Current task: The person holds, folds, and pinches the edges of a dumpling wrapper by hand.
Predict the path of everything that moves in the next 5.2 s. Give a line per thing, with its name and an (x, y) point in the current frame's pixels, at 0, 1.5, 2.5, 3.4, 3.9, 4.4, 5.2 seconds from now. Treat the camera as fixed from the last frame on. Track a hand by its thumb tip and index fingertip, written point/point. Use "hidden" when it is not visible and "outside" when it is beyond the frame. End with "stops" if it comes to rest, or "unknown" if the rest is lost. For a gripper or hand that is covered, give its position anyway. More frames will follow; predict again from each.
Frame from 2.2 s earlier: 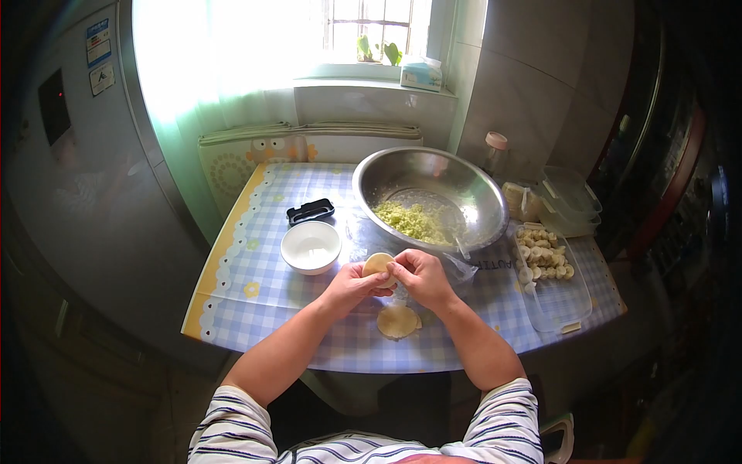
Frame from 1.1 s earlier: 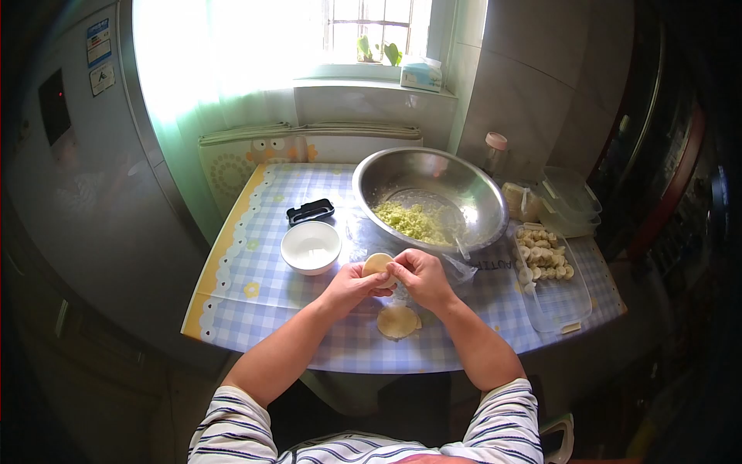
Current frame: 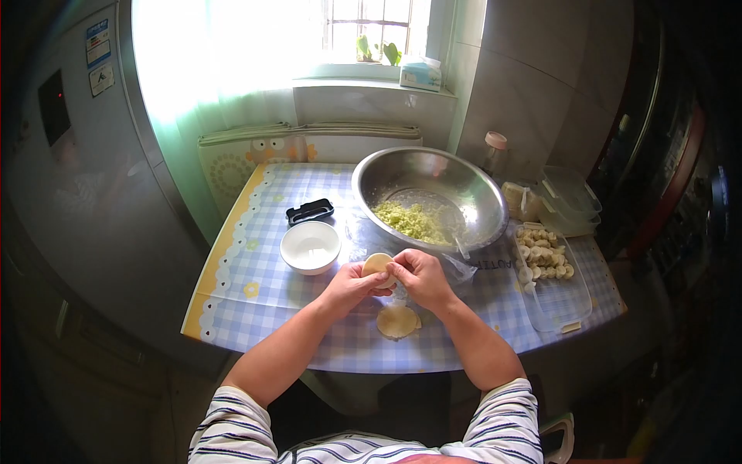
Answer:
left hand: (386, 273)/(393, 272) (541, 421)/(557, 380) outside/(511, 437) (540, 437)/(619, 440) (472, 456)/(531, 429) (442, 344)/(461, 330) (382, 269)/(389, 266)

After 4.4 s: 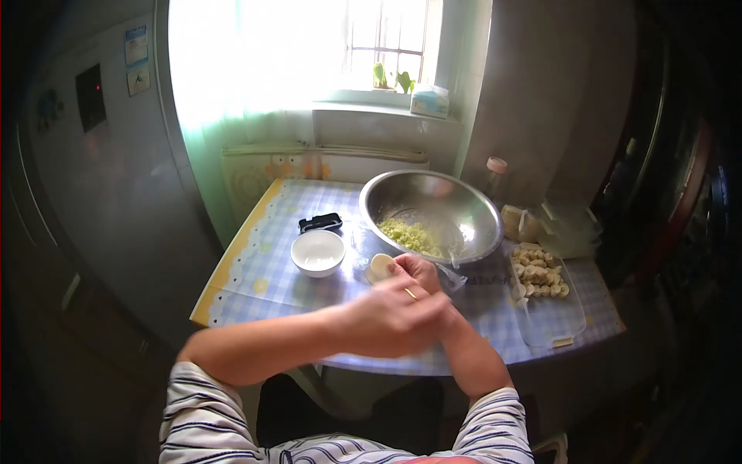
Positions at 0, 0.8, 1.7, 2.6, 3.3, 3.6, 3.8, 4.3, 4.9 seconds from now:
left hand: (422, 331)/(439, 318) (379, 272)/(386, 271) (378, 269)/(385, 268) (380, 274)/(386, 276) stops

